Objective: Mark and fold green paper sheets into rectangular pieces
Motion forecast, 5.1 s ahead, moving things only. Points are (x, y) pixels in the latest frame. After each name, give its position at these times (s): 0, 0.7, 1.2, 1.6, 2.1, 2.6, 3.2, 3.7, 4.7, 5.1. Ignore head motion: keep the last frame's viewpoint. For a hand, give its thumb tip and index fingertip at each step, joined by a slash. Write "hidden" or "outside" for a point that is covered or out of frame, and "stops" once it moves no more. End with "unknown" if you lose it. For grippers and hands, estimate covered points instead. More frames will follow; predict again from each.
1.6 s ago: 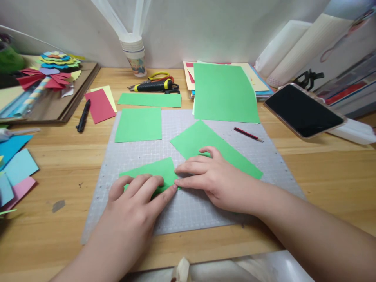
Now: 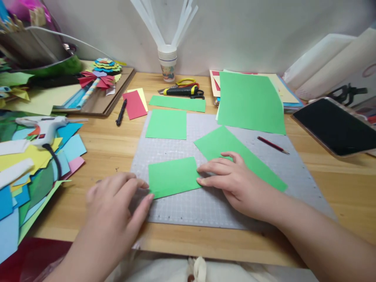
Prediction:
small green paper sheet: (174, 177) (166, 174) (160, 176) (159, 177) (157, 178) (157, 176) (158, 179) (174, 178) stops
left hand: (150, 197)/(146, 192) (154, 192)/(151, 193) (151, 203)/(152, 191) (151, 203)/(152, 191) (148, 207)/(155, 206) (162, 216)/(168, 203) (145, 214)/(146, 211) (148, 214)/(154, 201) (150, 216)/(154, 202) (150, 217)/(154, 202)
right hand: (222, 181)/(199, 186) (169, 196)/(169, 192) (163, 189)/(165, 195) (164, 189)/(165, 194) (162, 191)/(166, 191) (162, 190)/(167, 190) (160, 191)/(166, 189) (159, 230)/(159, 199) (196, 215)/(186, 190) (215, 208)/(202, 188)

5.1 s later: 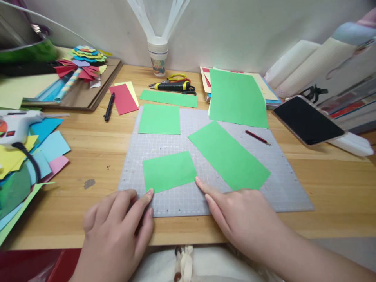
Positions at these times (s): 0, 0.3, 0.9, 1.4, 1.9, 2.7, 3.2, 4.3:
small green paper sheet: (169, 171) (170, 171) (175, 168) (189, 198) (194, 213) (190, 210) (181, 205) (191, 191)
left hand: (148, 213)/(151, 198) (152, 205)/(151, 196) (169, 188)/(165, 190) (181, 185)/(172, 190) (189, 196)/(184, 206) (181, 197)/(175, 212) (168, 192)/(162, 206) (149, 199)/(142, 210)
right hand: (211, 197)/(198, 181) (217, 181)/(206, 183) (196, 184)/(193, 176) (205, 183)/(208, 186) (202, 189)/(204, 194) (212, 191)/(211, 194) (201, 189)/(200, 188) (209, 167)/(214, 177)

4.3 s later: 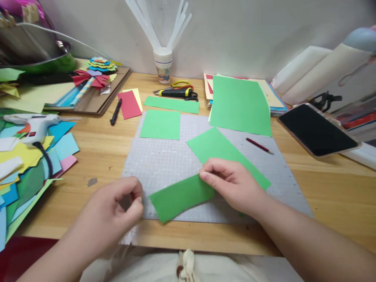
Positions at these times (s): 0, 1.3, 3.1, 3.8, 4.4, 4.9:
small green paper sheet: (183, 197) (188, 181) (178, 189) (179, 185) stops
left hand: (142, 201)/(136, 211) (191, 183)/(186, 170) (159, 206)/(168, 205) (157, 197)/(152, 200) (163, 212)/(182, 207) (167, 214)/(177, 203)
right hand: (201, 174)/(206, 184) (195, 180)/(195, 168) unknown

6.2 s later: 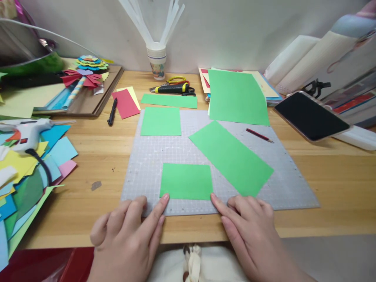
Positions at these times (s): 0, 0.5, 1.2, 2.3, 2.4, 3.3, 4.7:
small green paper sheet: (186, 181) (187, 181) (185, 181) (186, 199) (185, 203) (200, 211) (200, 228)
left hand: (154, 218)/(165, 197) (163, 204)/(167, 198) (175, 194)/(178, 198) (180, 210)/(185, 218) (182, 215)/(185, 224) (178, 205)/(187, 212) (203, 238)/(207, 227)
right hand: (227, 218)/(212, 198) (216, 204)/(209, 202) (199, 198)/(196, 195) (197, 211)/(195, 218) (196, 215)/(196, 223) (224, 200)/(221, 214) (234, 248)/(220, 255)

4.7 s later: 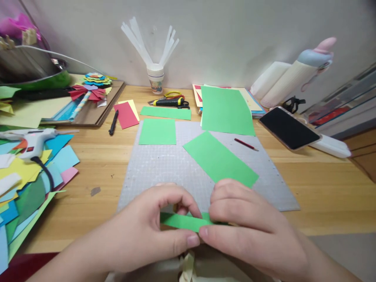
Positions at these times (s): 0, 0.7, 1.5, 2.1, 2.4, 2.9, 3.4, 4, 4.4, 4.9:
small green paper sheet: (188, 222) (190, 195) (182, 189) (186, 186) (189, 178) (190, 181) (190, 179) (189, 179) (186, 182) (189, 186)
left hand: (191, 233)/(195, 223) (157, 199)/(172, 206) (166, 177)/(171, 165) (164, 177)/(169, 162) (168, 179)/(174, 167) (170, 179)/(174, 167) (170, 189)/(175, 177) (169, 189)/(173, 174) (166, 205)/(170, 190) (164, 205)/(168, 189)
right hand: (212, 234)/(202, 241) (194, 166)/(191, 156) (193, 163)/(189, 159) (196, 159)/(193, 154) (197, 153)/(196, 147) (200, 164)/(195, 153) (200, 176)/(198, 160) (202, 178)/(199, 163) (198, 190)/(199, 171) (202, 195)/(196, 180)

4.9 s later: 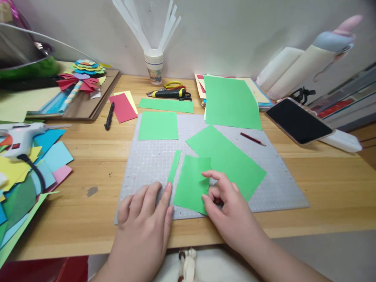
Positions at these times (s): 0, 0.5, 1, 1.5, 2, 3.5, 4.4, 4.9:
small green paper sheet: (193, 184) (204, 164) (199, 155) (198, 150) (209, 168) (182, 167) (179, 168) (180, 164)
narrow green paper strip: (174, 168) (172, 177) (171, 176) (155, 163) (117, 153) stops
left hand: (167, 206)/(170, 187) (173, 160)/(178, 151) (178, 161)/(180, 154) (155, 149)/(152, 147) (192, 157)/(203, 152) (162, 176)/(172, 170) stops
right hand: (207, 194)/(200, 178) (222, 171)/(208, 168) (217, 160)/(205, 161) (217, 160)/(207, 155) (230, 174)/(229, 173) (193, 191)/(179, 182) (187, 189)/(179, 175) (187, 193)/(174, 180)

